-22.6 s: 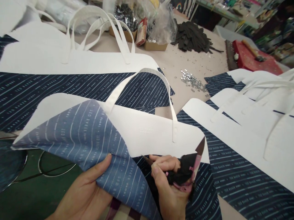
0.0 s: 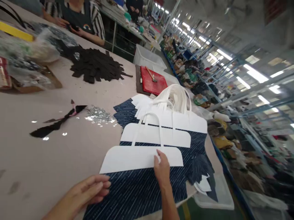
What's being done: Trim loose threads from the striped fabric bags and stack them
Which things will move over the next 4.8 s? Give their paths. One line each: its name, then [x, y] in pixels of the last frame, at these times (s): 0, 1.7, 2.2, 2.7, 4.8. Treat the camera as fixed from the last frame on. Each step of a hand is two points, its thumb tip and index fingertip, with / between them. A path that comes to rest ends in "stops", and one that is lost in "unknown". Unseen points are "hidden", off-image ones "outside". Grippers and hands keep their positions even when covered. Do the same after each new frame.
navy striped bag panel with white top and handle: [138, 177] [156, 199] [153, 209] outside hidden
navy striped bag panel with white top and handle: [156, 141] [156, 141] [158, 138] [160, 135] [131, 169]
left hand: [101, 178]/[104, 178] [158, 218]/[149, 208] outside/[147, 219] outside unknown
right hand: [156, 155]/[155, 149] [183, 151]/[179, 141] unknown

